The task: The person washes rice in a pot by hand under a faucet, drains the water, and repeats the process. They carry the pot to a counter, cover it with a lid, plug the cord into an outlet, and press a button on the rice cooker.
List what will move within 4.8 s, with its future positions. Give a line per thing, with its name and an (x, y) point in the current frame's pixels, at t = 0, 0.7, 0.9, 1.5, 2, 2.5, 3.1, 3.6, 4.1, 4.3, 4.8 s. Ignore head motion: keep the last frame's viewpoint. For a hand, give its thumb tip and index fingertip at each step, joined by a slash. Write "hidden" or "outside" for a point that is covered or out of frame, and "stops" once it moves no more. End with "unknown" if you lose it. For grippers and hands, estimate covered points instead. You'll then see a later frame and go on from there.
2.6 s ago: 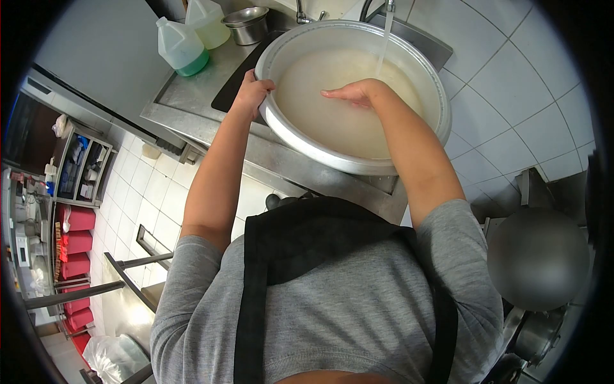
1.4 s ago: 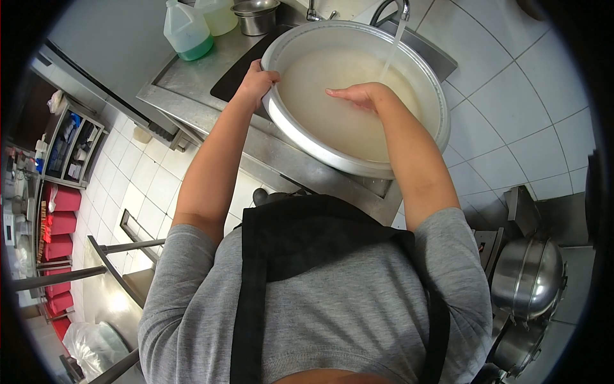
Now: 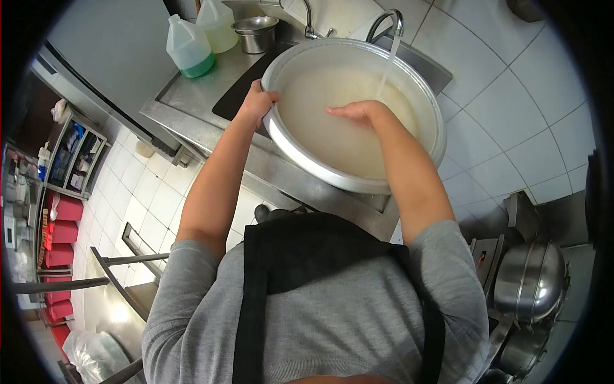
large aluminum rice pot: (352, 115) (352, 115) (352, 115) (352, 116) (352, 115) (353, 115) (352, 115) (351, 115) (350, 110) (341, 107) (273, 123)
left hand: (278, 98)/(265, 81) (278, 97)/(266, 82) (279, 97)/(267, 82) (279, 97)/(266, 81) (279, 97)/(266, 81) (278, 97)/(265, 80) (278, 98)/(265, 81) (278, 101)/(269, 82) (280, 93)/(271, 83) (266, 92)/(261, 79) (176, 144)/(174, 131)

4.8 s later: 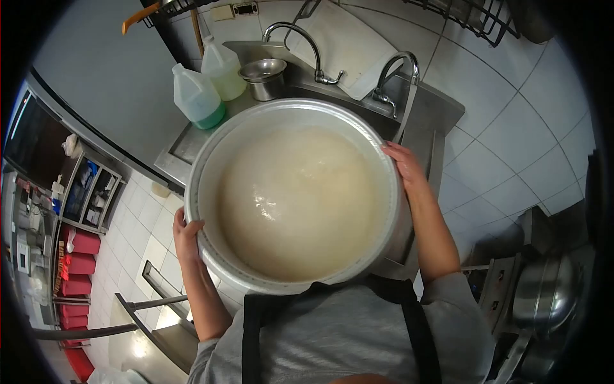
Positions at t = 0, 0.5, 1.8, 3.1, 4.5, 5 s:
large aluminum rice pot: (294, 197) (255, 202) (229, 211) (82, 229) (67, 152) (68, 116)
left hand: (199, 221)/(195, 205) (171, 250)/(167, 238) (159, 242)/(156, 233) (77, 270)/(75, 268) (56, 171)/(57, 169) (56, 125)/(57, 123)
right hand: (383, 147)/(381, 142) (386, 145)/(391, 131) (307, 132)/(299, 137) (97, 180)/(96, 176) (79, 131)/(80, 129) (76, 95)/(75, 96)

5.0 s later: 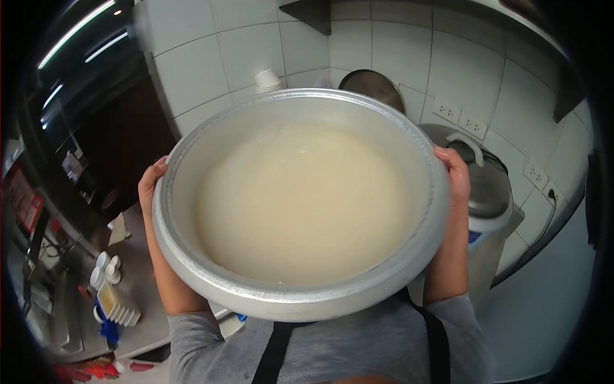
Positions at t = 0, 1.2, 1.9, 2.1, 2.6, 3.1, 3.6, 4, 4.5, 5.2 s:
large aluminum rice pot: (302, 202) (329, 103) (328, 123) (329, 123) (329, 121) (331, 124) (319, 137) stops
steel rice cooker lid with white handle: (371, 91) (371, 91) (371, 91) (371, 91) (371, 91) (371, 91) (369, 91) (347, 70) (340, 105) (331, 112)
left hand: (163, 167)/(177, 159) (287, 73)/(291, 75) (293, 91)/(297, 93) (295, 94)/(297, 97) (296, 101)/(297, 102) (297, 104)/(298, 104) (294, 121)/(301, 104) (293, 93)/(289, 84) (305, 94)/(306, 87) (296, 107)/(296, 99)
right hand: (441, 150)/(427, 145) (392, 88)/(395, 92) (386, 106)/(395, 110) (393, 106)/(405, 110) (391, 105)/(391, 106) (362, 91)/(368, 89) (385, 76)/(386, 73) (355, 52)/(352, 46) (316, 117)/(305, 109) (316, 117)/(308, 109)

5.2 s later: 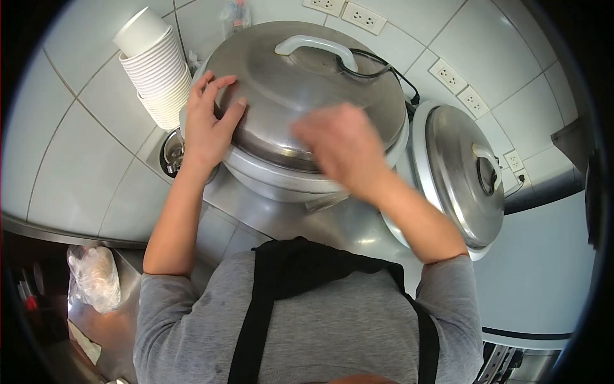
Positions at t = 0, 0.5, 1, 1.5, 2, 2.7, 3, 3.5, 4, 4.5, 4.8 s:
black power cord with plug: (379, 63) (328, 124) (425, 194) (494, 142) (431, 58) (482, 59) (460, 52) (370, 22) (399, 40) (409, 91) (410, 31)
left hand: (239, 101)/(231, 77) (272, 108)/(271, 69) (330, 158)/(358, 143) (435, 135)/(442, 129) (422, 35)/(425, 37) (483, 95)/(471, 53) (461, 58)/(456, 60) (394, 15)/(386, 7) (249, 62)/(278, 27) (201, 120)/(197, 78) (233, 129)/(242, 91)
right hand: (318, 147)/(297, 129) (339, 141)/(344, 130) (452, 209)/(460, 200) (525, 169)/(527, 165) outside unknown

